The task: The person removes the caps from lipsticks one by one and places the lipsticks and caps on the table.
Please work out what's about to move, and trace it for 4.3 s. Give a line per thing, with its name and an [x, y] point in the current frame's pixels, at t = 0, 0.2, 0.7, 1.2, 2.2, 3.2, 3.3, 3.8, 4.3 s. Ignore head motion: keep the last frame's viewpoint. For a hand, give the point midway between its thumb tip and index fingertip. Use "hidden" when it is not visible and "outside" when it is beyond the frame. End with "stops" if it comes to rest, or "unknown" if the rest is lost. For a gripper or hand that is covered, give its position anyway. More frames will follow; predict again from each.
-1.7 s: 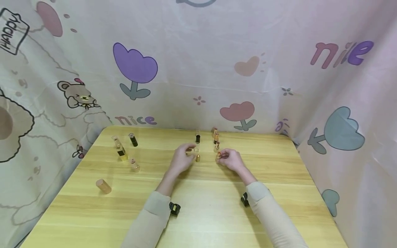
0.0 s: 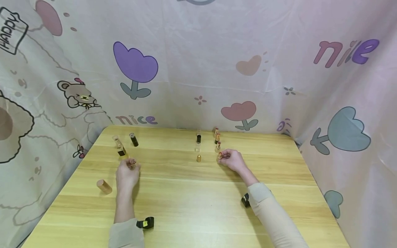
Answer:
rose-gold lipstick: [135, 166] [135, 167] [147, 166] [160, 161] [177, 158] [190, 154] [191, 154] [196, 153] [197, 153]
clear pink lipstick cap: [131, 163] [131, 162] [141, 161] [154, 157] [171, 154] [184, 150] [185, 151] [189, 150] [190, 149]
left hand: [130, 165] [130, 165] [135, 161] [147, 154] [165, 152] [177, 149] [178, 149] [184, 148] [185, 148]
right hand: [216, 160] [215, 160] [216, 161] [216, 161] [216, 155] [203, 146] [201, 147] [192, 151] [192, 153]

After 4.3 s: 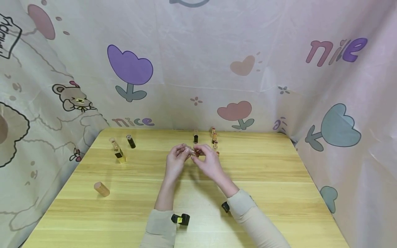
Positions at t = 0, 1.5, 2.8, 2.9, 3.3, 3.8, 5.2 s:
rose-gold lipstick: [194, 153] [199, 152] [218, 159] [218, 160] [218, 165] stops
clear pink lipstick cap: [187, 149] [173, 145] [195, 158] [195, 159] [195, 164] [195, 166] [195, 169]
left hand: [182, 148] [169, 144] [193, 162] [194, 163] [193, 169] [192, 171] [144, 137]
right hand: [189, 153] [197, 156] [213, 163] [213, 165] [212, 169] stops

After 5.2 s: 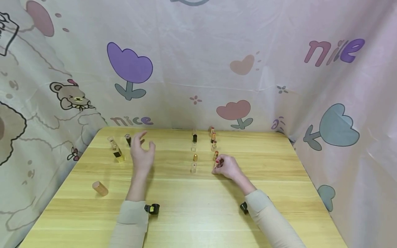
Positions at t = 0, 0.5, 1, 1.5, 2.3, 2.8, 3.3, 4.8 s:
square gold lipstick: [120, 158] hidden hidden hidden [127, 153] [139, 150] [151, 147] [184, 146]
square black and gold lipstick cap: [117, 152] [117, 152] [117, 152] [116, 150] [120, 151] [130, 148] [142, 146] [174, 143]
left hand: [143, 136] [111, 136] [110, 146] [111, 149] [116, 148] [122, 146] [135, 142] [170, 139]
right hand: [210, 171] [210, 171] [210, 171] [210, 171] [209, 162] [204, 154] [193, 149] [176, 146]

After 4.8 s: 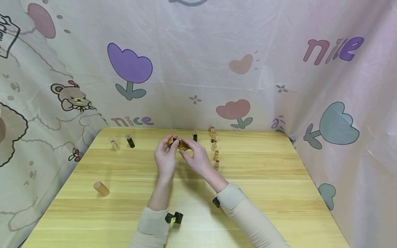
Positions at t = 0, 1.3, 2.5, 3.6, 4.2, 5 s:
square gold lipstick: [184, 145] [188, 148] [192, 150] [208, 156] [215, 165] [217, 176]
square black and gold lipstick cap: [174, 142] [178, 146] [160, 138] [181, 153] [190, 167] [193, 175]
left hand: [170, 138] [172, 142] [156, 135] [183, 154] [190, 170] [192, 182]
right hand: [177, 145] [181, 150] [188, 150] [201, 157] [210, 167] [214, 179]

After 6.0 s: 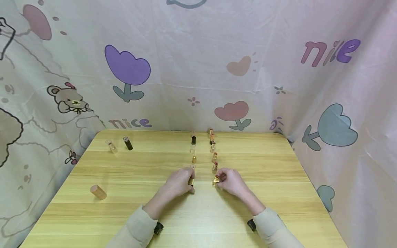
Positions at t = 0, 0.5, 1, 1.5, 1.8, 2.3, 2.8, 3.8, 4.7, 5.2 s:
black lipstick: [130, 146] [130, 146] [130, 146] [130, 146] [130, 146] [128, 144] [129, 144] [138, 148] [149, 146] [164, 147]
black lipstick cap with silver top: [127, 141] [127, 141] [127, 141] [127, 141] [127, 141] [126, 140] [126, 141] [132, 144] [142, 143] [157, 143]
left hand: [189, 189] [182, 162] [135, 139] [119, 139] [120, 140] [121, 140] [121, 141] [125, 143] [134, 142] [148, 142]
right hand: [213, 185] [212, 184] [212, 184] [212, 184] [212, 184] [212, 185] [212, 185] [210, 180] [208, 158] [200, 149]

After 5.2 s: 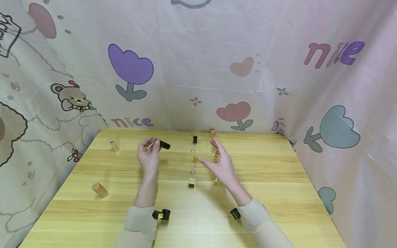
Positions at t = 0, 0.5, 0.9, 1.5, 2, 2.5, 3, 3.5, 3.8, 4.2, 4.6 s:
black lipstick: [166, 146] [180, 145] [187, 145] [191, 145] [192, 147] [198, 150] [205, 151] [212, 155] [215, 160] [219, 170] [219, 177]
black lipstick cap with silver top: [159, 143] [172, 141] [179, 141] [183, 142] [183, 143] [163, 137] [170, 143] [181, 151] [184, 156] [187, 168] [187, 181]
left hand: [150, 141] [163, 139] [171, 138] [175, 139] [175, 141] [155, 135] [164, 142] [176, 151] [180, 157] [184, 170] [185, 184]
right hand: [201, 148] [191, 143] [184, 142] [181, 145] [183, 147] [194, 153] [201, 155] [208, 157] [211, 163] [214, 174] [214, 182]

